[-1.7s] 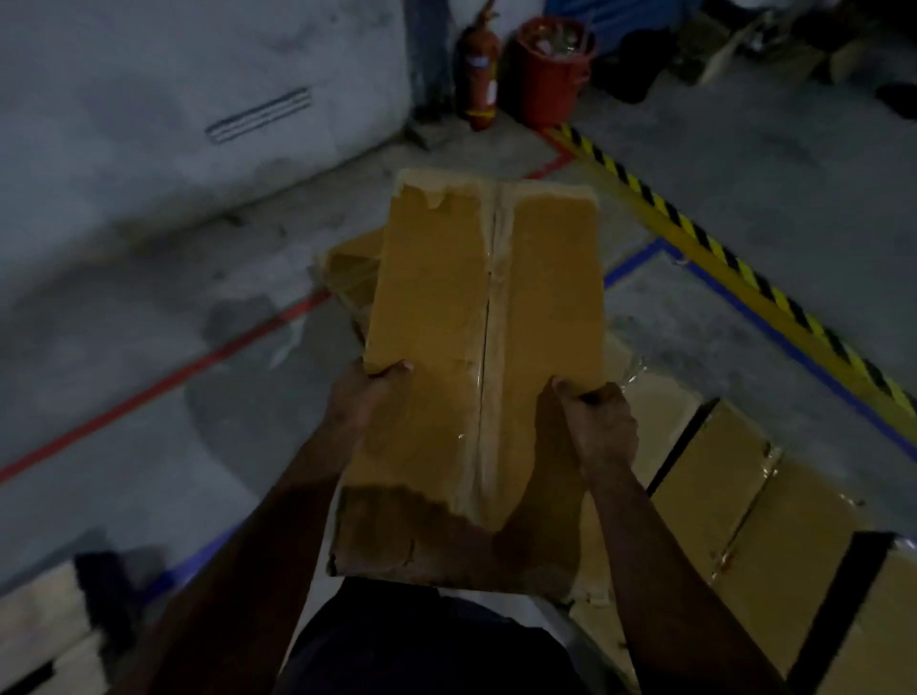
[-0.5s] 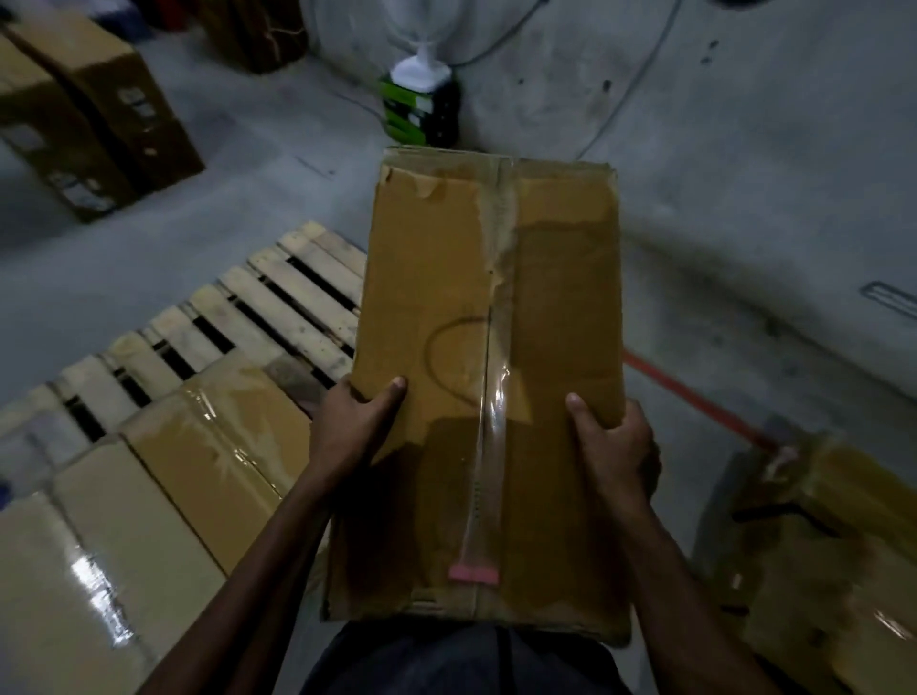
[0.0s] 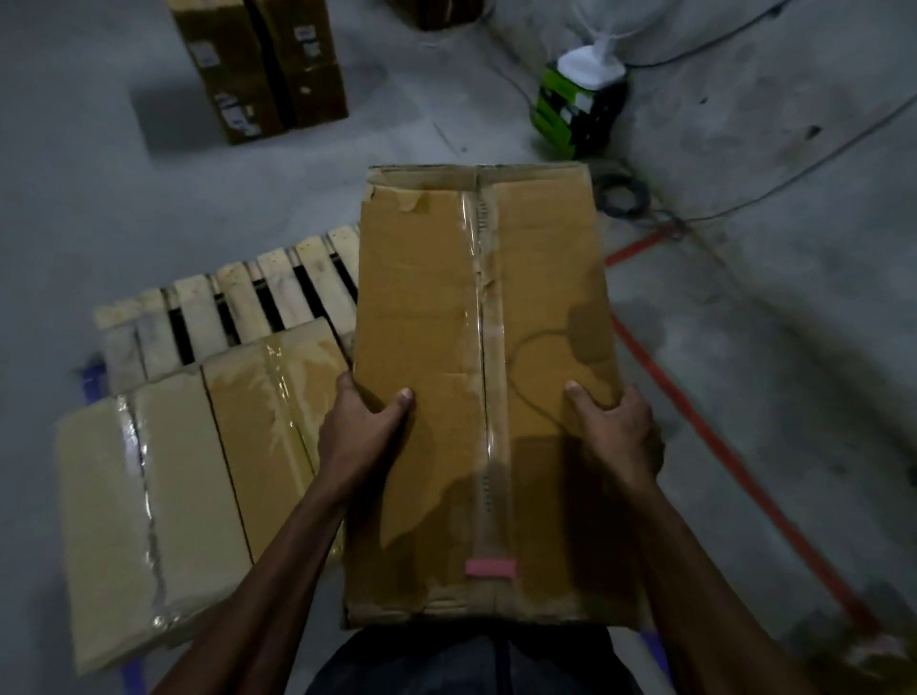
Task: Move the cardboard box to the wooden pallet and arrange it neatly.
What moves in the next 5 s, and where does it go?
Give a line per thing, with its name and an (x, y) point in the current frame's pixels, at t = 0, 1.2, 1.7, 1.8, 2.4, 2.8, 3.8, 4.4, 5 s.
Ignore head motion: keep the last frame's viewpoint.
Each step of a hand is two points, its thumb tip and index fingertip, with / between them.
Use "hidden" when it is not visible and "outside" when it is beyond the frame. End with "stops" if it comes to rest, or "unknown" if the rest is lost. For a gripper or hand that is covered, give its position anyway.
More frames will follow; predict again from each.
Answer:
brown cardboard box with pink tag: (490, 394) (435, 401) (427, 403) (427, 403) (428, 398) (440, 400) (441, 390) (428, 400) (418, 382)
left hand: (409, 384)/(364, 366) (396, 402)/(360, 404) (400, 409)/(357, 407) (400, 409)/(357, 408) (386, 397)/(350, 392) (365, 371)/(333, 365) (362, 374)/(335, 366) (364, 378)/(338, 369) (439, 515)/(397, 481)
right hand: (571, 378)/(603, 381) (473, 365)/(485, 368) (460, 373)/(476, 372) (460, 374)/(476, 373) (444, 368)/(454, 337) (357, 335)/(358, 309) (327, 324)/(329, 313) (439, 365)/(437, 345) (491, 474)/(501, 427)

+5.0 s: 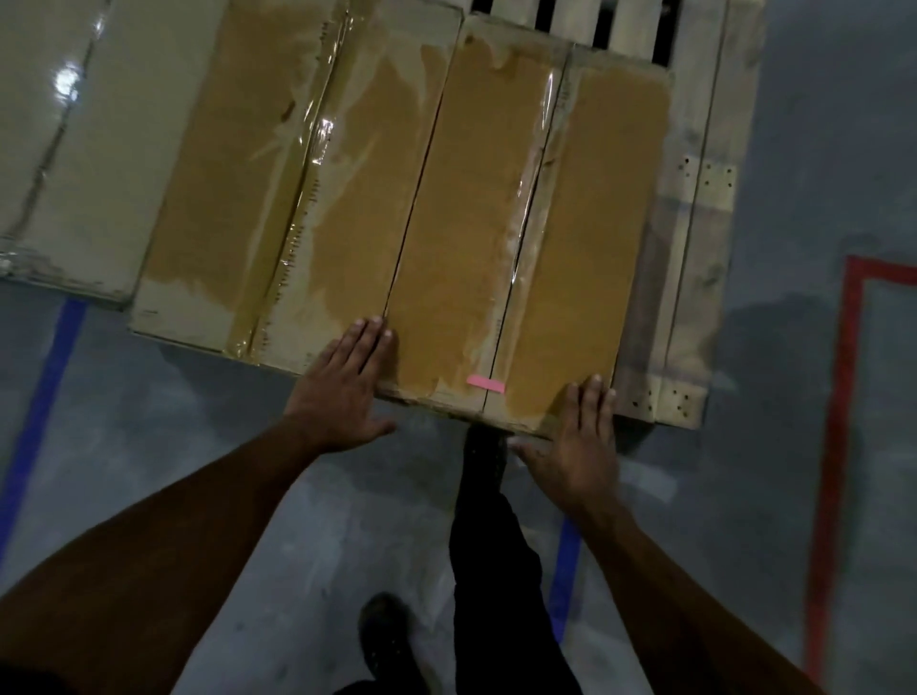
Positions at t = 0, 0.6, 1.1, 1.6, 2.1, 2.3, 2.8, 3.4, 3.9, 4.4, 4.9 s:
brown cardboard box with pink tag: (523, 229) (516, 235) (476, 232) stops
left hand: (400, 419)/(381, 330) (369, 385)/(380, 334) outside/(421, 681) outside outside outside outside outside outside outside outside
right hand: (510, 431)/(582, 380) (541, 427)/(562, 399) outside outside outside outside outside outside outside outside outside

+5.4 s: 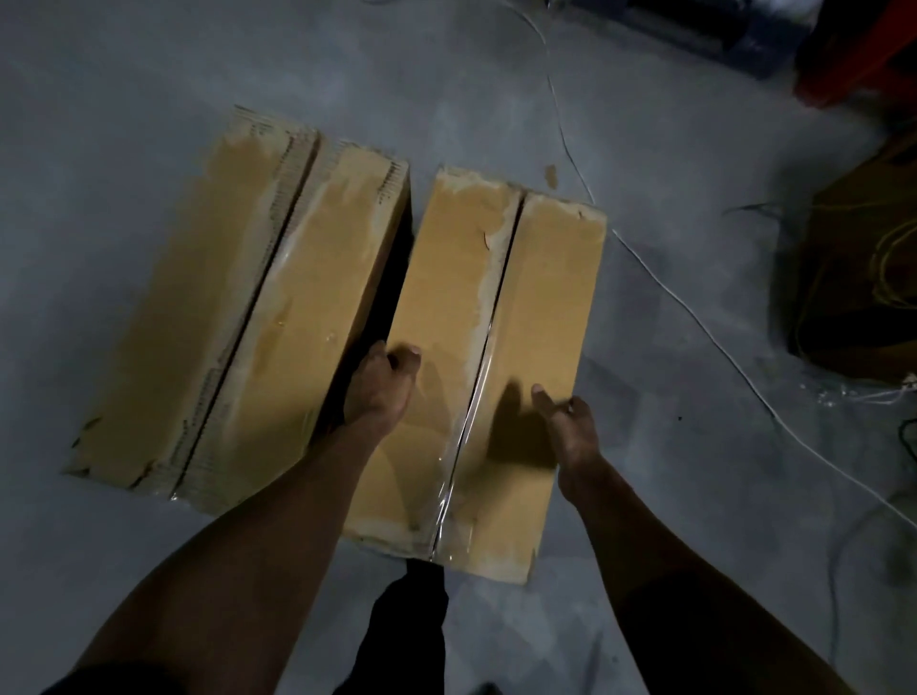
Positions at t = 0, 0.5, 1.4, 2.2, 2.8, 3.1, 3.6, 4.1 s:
brown cardboard box with clear tape: (480, 365) (482, 415) outside hidden hidden hidden hidden hidden
left hand: (412, 347)/(385, 345) (439, 404)/(401, 399) unknown
right hand: (532, 390)/(549, 400) (517, 434)/(556, 436) unknown

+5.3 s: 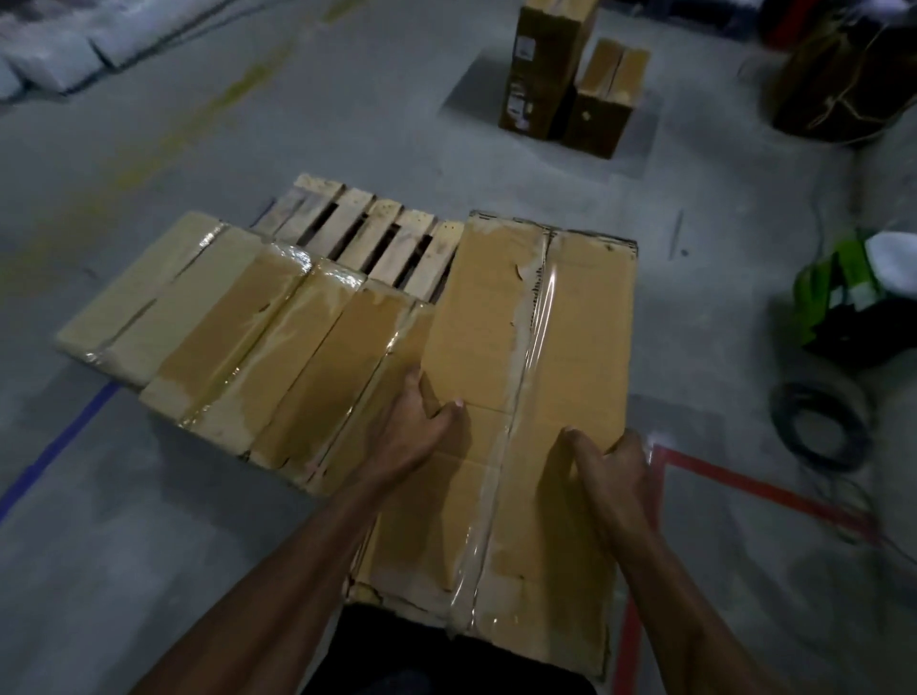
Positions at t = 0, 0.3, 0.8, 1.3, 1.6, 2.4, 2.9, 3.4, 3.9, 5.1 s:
brown cardboard box with clear tape: (509, 430) (498, 446) (486, 443) (474, 445) stops
left hand: (468, 396)/(418, 358) (468, 405)/(436, 380) (449, 427)/(429, 405) (439, 438)/(418, 404) (438, 441)/(415, 410) (429, 454)/(415, 421) (401, 526)/(390, 479) (371, 535)/(387, 490) stops
right hand: (571, 423)/(597, 432) (553, 438)/(581, 448) (514, 459)/(535, 467) (501, 462)/(522, 467) (494, 463)/(520, 470) (485, 486)/(522, 475) (456, 554)/(493, 535) (451, 577)/(493, 541) (449, 573)/(492, 540) (451, 568)/(491, 536)

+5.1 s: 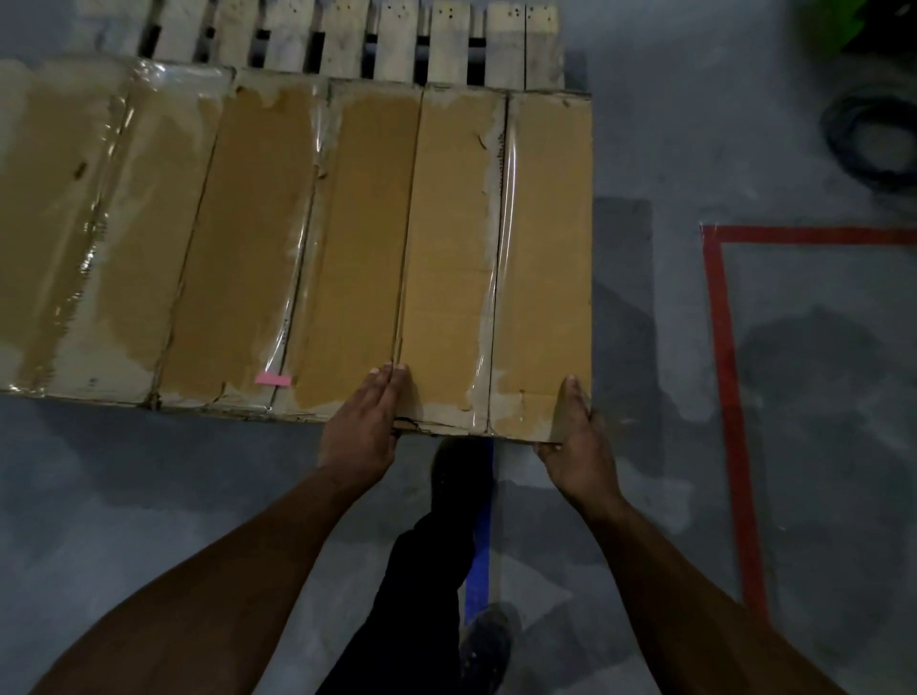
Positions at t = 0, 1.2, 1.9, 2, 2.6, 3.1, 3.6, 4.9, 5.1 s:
brown cardboard box with clear tape: (497, 265) (550, 232) (550, 232) (550, 232) hidden hidden hidden hidden hidden
left hand: (390, 434)/(395, 365) (370, 186)/(306, 171) unknown
right hand: (533, 440)/(577, 374) (612, 78)/(608, 34) unknown

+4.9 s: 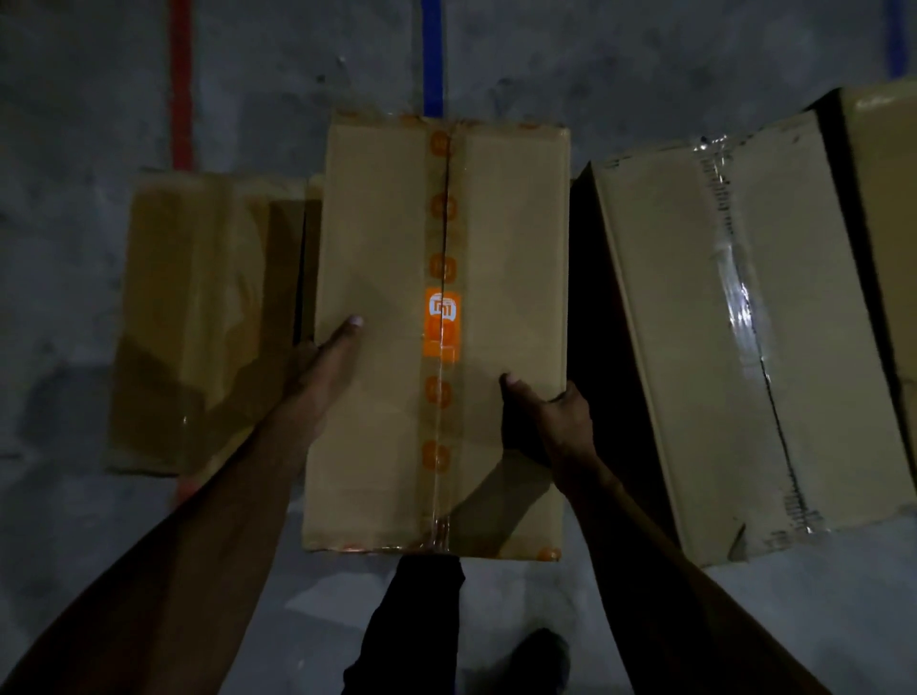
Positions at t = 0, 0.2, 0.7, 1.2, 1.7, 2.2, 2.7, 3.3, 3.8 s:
cardboard box with orange Mi logo tape: (441, 337) (441, 371) (530, 609) outside hidden outside outside outside outside
left hand: (358, 312)/(340, 334) (353, 345)/(330, 353) outside/(303, 626) unknown
right hand: (502, 374)/(531, 380) (512, 414)/(546, 413) outside unknown

